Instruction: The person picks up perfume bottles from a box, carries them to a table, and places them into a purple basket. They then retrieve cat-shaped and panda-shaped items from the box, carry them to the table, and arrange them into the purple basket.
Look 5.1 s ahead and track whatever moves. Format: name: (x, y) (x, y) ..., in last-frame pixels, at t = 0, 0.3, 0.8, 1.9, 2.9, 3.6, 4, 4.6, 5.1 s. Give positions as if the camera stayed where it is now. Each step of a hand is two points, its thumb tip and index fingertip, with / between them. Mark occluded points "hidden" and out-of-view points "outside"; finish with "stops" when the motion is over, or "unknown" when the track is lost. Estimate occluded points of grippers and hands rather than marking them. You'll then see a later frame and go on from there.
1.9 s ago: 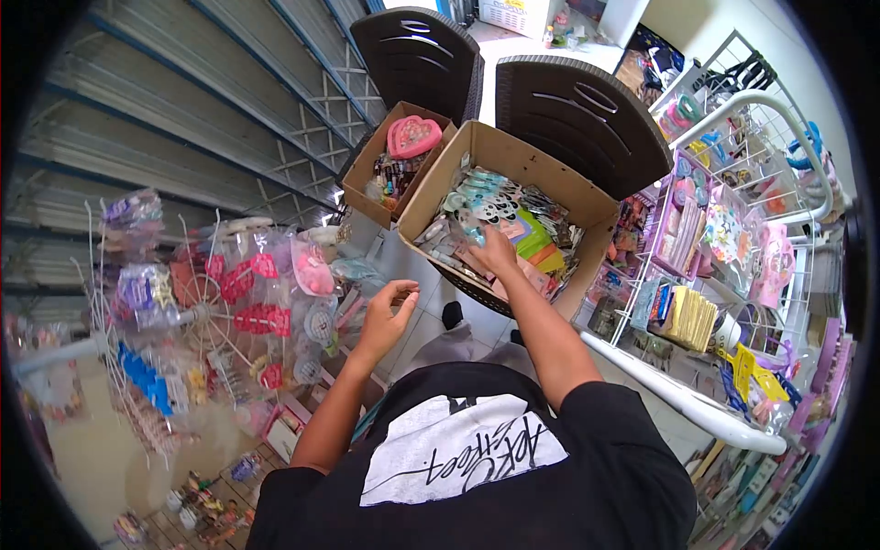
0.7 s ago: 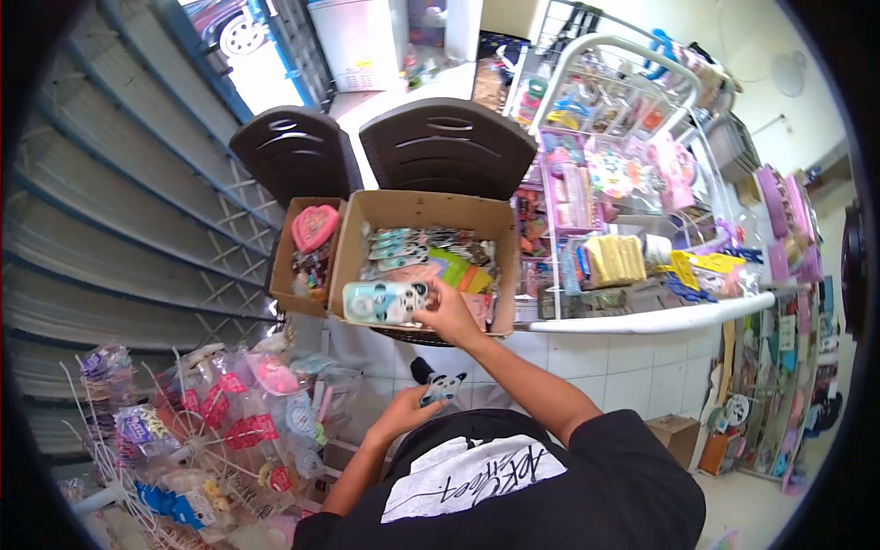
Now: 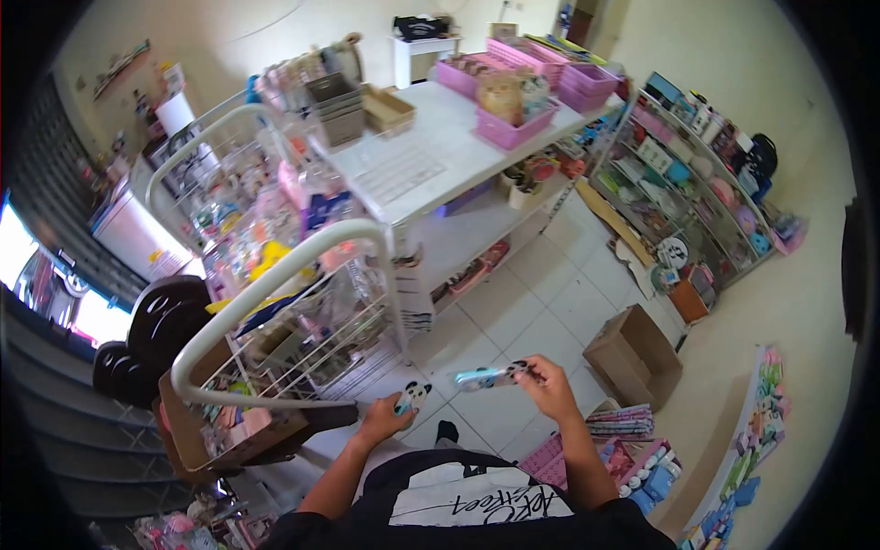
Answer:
panda-shaped blue package: (411, 399) (482, 331) (514, 174) (488, 80) (491, 107) (491, 107) hidden hidden hidden
panda-shaped blue package: (492, 377) (569, 286) (536, 137) (484, 136) (462, 148) (469, 172) hidden hidden hidden
left hand: (416, 411)/(405, 402) (484, 333)/(484, 328) (521, 174)/(513, 158) (505, 83)/(493, 78) (499, 105)/(484, 97) (487, 326)/(482, 332) (493, 453)/(489, 459) (415, 536)/(419, 532) (369, 545)/(374, 542)
right hand: (518, 376)/(517, 368) (601, 279)/(599, 272) (581, 112)/(577, 106) (537, 89)/(525, 78) (528, 94)/(521, 77) (520, 281)/(516, 289) (547, 295)/(542, 297) (261, 496)/(253, 492) (224, 390)/(240, 384)

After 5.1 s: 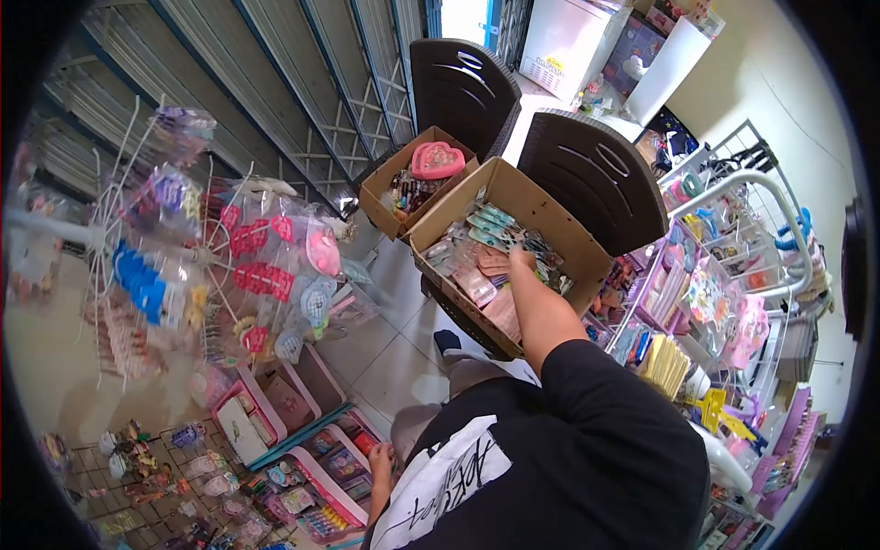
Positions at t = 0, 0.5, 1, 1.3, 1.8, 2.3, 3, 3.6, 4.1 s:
panda-shaped blue package: (491, 236) (491, 238) (497, 220) (464, 260) (439, 350) (500, 471) outside (781, 490) (772, 480)
panda-shaped blue package: hidden hidden (513, 210) (494, 266) (476, 367) (567, 500) outside (710, 544) hidden
left hand: (384, 440)/(387, 440) (374, 383)/(374, 383) (428, 298)/(427, 285) (460, 258)/(461, 247) (427, 341)/(442, 336) (502, 468)/(517, 461) outside/(661, 548) (781, 492)/(789, 481) (770, 486)/(777, 474)
right hand: (512, 242)/(523, 258) (501, 244)/(518, 253) (529, 221)/(532, 216) (494, 230)/(489, 229) (488, 354)/(482, 346) (575, 500)/(579, 488) outside (711, 547)/(713, 544) unknown

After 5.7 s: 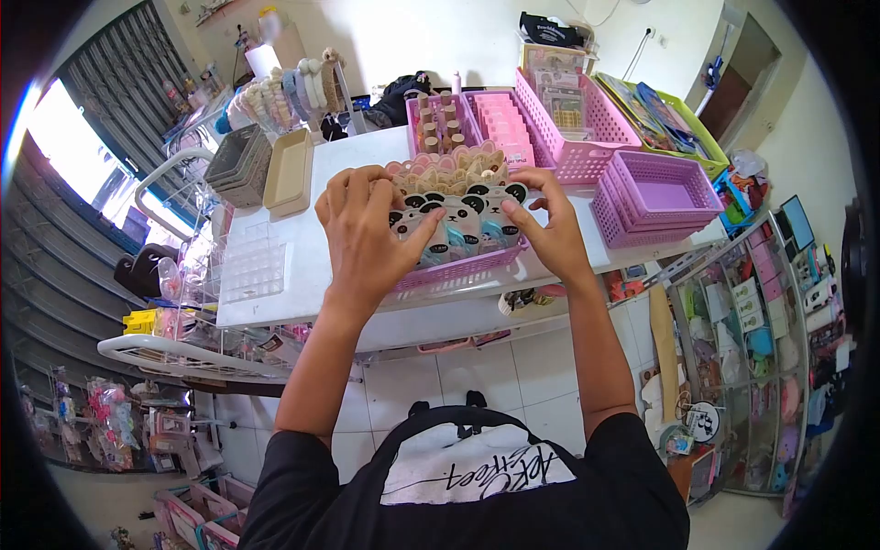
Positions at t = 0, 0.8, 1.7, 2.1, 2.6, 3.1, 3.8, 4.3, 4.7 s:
panda-shaped blue package: hidden hidden hidden hidden (178, 326) (152, 319) (141, 382) (146, 403) (145, 412)
panda-shaped blue package: hidden hidden hidden hidden hidden hidden (181, 322) (158, 324) (123, 369)
left hand: (431, 217)/(399, 212) (359, 494)/(362, 502) (219, 457)/(221, 455) (152, 386)/(140, 370) (148, 388)/(143, 370) (138, 370)/(141, 364) (135, 381)/(146, 380) (140, 403)/(148, 399) (141, 414)/(146, 410)
right hand: (506, 209)/(516, 178) (352, 434)/(366, 429) (170, 399)/(166, 385) (159, 374)/(163, 365) (183, 331)/(185, 324) (157, 323)/(159, 322) (183, 325)/(183, 318) (157, 320)/(159, 316) (127, 369)/(119, 354)

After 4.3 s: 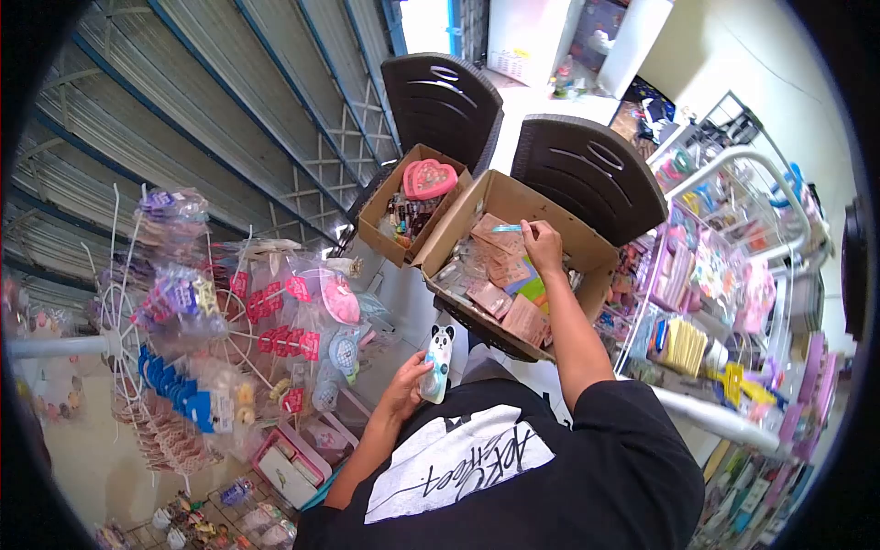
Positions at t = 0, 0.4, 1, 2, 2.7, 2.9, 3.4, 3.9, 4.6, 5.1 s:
panda-shaped blue package: (436, 363) (431, 382) (612, 477) (798, 459) hidden hidden hidden (807, 446) hidden hidden
panda-shaped blue package: (510, 228) (515, 344) (666, 518) hidden hidden hidden hidden hidden hidden hidden
purple basket of animal-shaped packages: (792, 426) (792, 426) (792, 426) (792, 426) (792, 426) (792, 426) (792, 426) (792, 426) (779, 408) (772, 406)
left hand: (429, 364)/(435, 352) (420, 384)/(428, 374) (608, 483)/(610, 472) (791, 468)/(800, 456) unknown
right hand: (525, 228)/(528, 224) (539, 351)/(564, 329) (670, 519)/(674, 511) unknown

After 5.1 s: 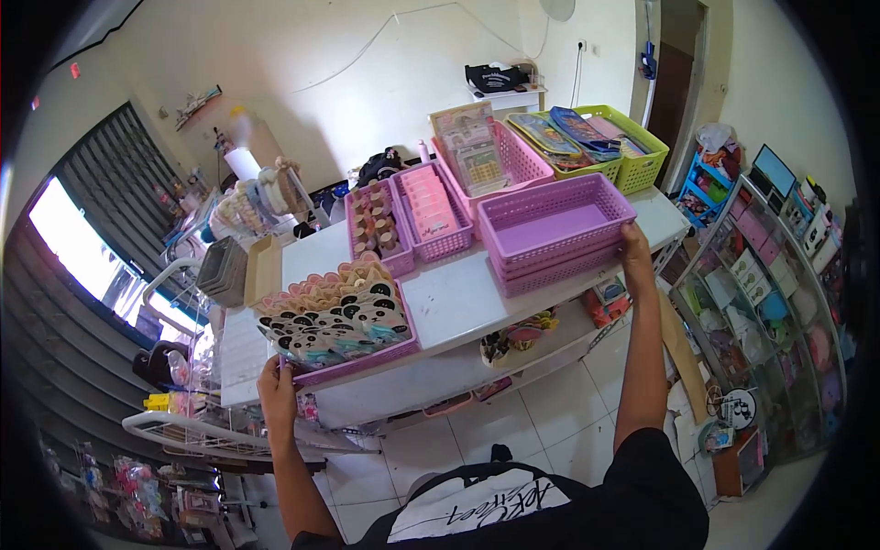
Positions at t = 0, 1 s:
purple basket of animal-shaped packages: (346, 344) (514, 429)
stack of empty purple baskets: (554, 232) (490, 274)
left hand: (286, 365)/(290, 357) (425, 449)/(430, 433)
right hand: (627, 222)/(612, 209) (555, 476)/(596, 422)

